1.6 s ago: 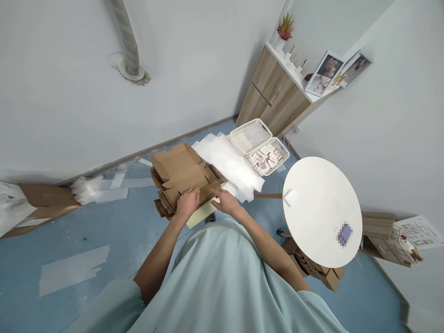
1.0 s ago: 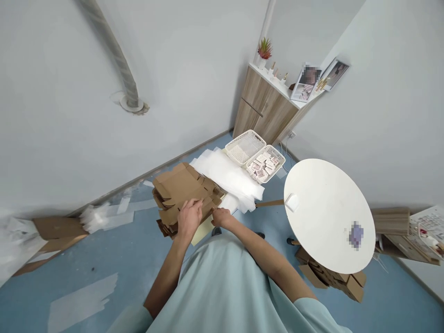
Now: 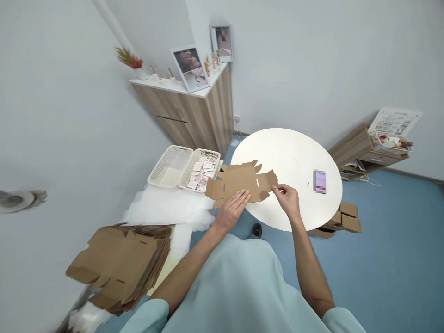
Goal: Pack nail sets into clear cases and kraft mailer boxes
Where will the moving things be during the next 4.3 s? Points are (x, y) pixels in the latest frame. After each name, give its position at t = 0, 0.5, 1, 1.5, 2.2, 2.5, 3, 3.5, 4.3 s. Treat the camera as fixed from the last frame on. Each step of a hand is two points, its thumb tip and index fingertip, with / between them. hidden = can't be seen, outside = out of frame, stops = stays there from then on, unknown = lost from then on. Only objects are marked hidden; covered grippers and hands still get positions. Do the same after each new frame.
kraft mailer box: (241, 184) (280, 187) (279, 190) stops
left hand: (240, 204)/(252, 195) (278, 207)/(287, 205) (267, 210)/(272, 202) (266, 204)/(271, 205) (266, 198)/(269, 193) (264, 196)/(265, 189) (271, 196)/(267, 193) (267, 197)/(265, 197) (265, 198)/(265, 199)
right hand: (273, 186)/(273, 192) (305, 199)/(303, 205) (302, 193)/(303, 189) (285, 192)/(290, 180) (282, 205)/(288, 187) (282, 205)/(287, 188) (279, 206)/(285, 187) (278, 207)/(284, 187) (299, 202)/(298, 203)

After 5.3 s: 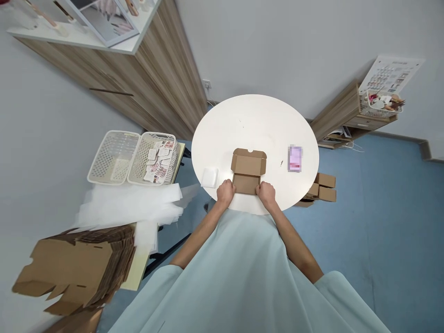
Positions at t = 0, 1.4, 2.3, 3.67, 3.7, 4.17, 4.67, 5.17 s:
kraft mailer box: (248, 173) (251, 169) (251, 169) (247, 174) (247, 175) (248, 178) (247, 182) (247, 183)
white foam-wrapped packet: (210, 178) (245, 181) (247, 182) (246, 179) (246, 179) hidden hidden hidden
left hand: (233, 184)/(232, 185) (244, 181)/(236, 177) (242, 187)/(243, 184) (236, 172)/(230, 159) (236, 174)/(231, 160) (234, 188)/(233, 174) (232, 195)/(237, 187) (233, 196)/(237, 187)
right hand: (260, 186)/(261, 189) (251, 181)/(256, 181) (251, 186)/(250, 188) (259, 174)/(264, 162) (259, 176)/(263, 164) (261, 190)/(264, 178) unknown

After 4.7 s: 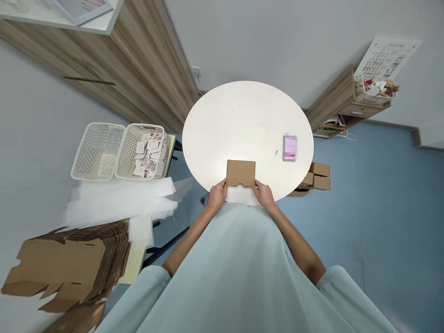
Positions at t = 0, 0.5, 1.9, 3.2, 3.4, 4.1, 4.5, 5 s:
kraft mailer box: (241, 173) (241, 175) (244, 183) (244, 186) (245, 190) (250, 199) (282, 187) (323, 179)
left hand: (226, 186)/(231, 179) (227, 188)/(230, 179) (228, 181)/(229, 180) (231, 186)/(230, 185) (231, 191)/(231, 190) (236, 209)/(236, 207) (270, 195)/(270, 193) (322, 181)/(321, 178)

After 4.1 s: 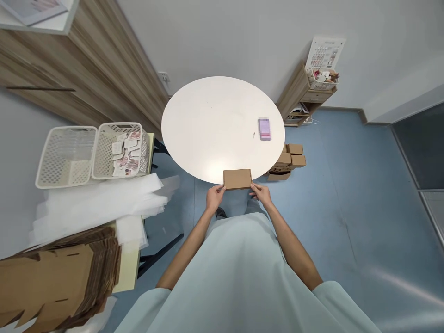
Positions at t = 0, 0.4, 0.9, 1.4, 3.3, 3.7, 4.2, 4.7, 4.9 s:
kraft mailer box: (237, 179) (262, 163) (295, 154) (280, 146) (282, 156) (285, 159) stops
left hand: (225, 186)/(226, 186) (254, 169)/(254, 167) (296, 152)/(295, 151) (284, 148)/(282, 145) (289, 149)/(289, 148) (304, 149)/(306, 148) (269, 152)/(272, 151) (182, 194)/(187, 188) (159, 202)/(165, 195)
right hand: (250, 184)/(249, 183) (280, 168)/(277, 167) (311, 155)/(308, 157) (294, 145)/(292, 146) (293, 148)/(291, 151) (305, 144)/(301, 148) (276, 150)/(277, 152) (198, 178)/(204, 177) (172, 178)/(181, 177)

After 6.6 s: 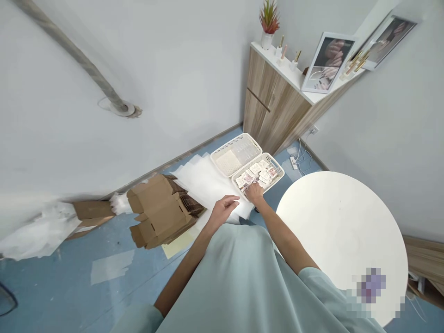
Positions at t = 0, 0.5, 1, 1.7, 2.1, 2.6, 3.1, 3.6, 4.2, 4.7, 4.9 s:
nail set in clear case: hidden (253, 185) (260, 226) (288, 259) (305, 267) (344, 280) (339, 279) (329, 261) (324, 251) (318, 248) (315, 239)
left hand: (240, 203)/(241, 199) (227, 217)/(229, 212) (252, 232)/(252, 223) (280, 254)/(277, 251) (300, 258)/(296, 250) (344, 275)/(338, 253) (347, 283)/(339, 272) (330, 263)/(320, 245) (320, 249)/(318, 240) (319, 250)/(319, 246) (316, 250)/(311, 232)
right hand: (248, 189)/(250, 189) (250, 192)/(252, 189) (269, 226)/(267, 229) (303, 267)/(299, 265) (320, 289)/(311, 279) (350, 299)/(343, 291) (343, 294)/(337, 292) (333, 277)/(329, 279) (331, 266)/(324, 269) (324, 259)/(315, 260) (326, 258)/(319, 259)

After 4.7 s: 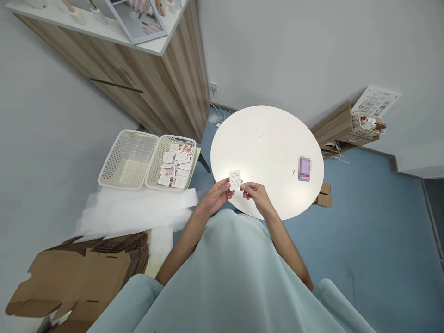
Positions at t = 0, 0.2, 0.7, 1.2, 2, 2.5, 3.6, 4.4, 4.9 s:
nail set in clear case: (235, 180) (233, 176) (238, 179) (242, 182) (241, 183) (243, 184) (247, 185) (233, 185) (229, 185)
left hand: (232, 182)/(238, 179) (235, 183)/(231, 173) (237, 184)/(229, 173) (235, 184)/(232, 180) (234, 176)/(236, 181) (241, 178)/(239, 176) (245, 184)/(243, 183) (230, 189)/(228, 186) (222, 191)/(221, 185)
right hand: (242, 185)/(241, 191) (241, 183)/(242, 187) (247, 179)/(247, 183) (254, 179)/(252, 183) (249, 186)/(248, 187) (248, 194)/(248, 190) (252, 182)/(248, 182) (240, 183)/(237, 179) (235, 183)/(235, 179)

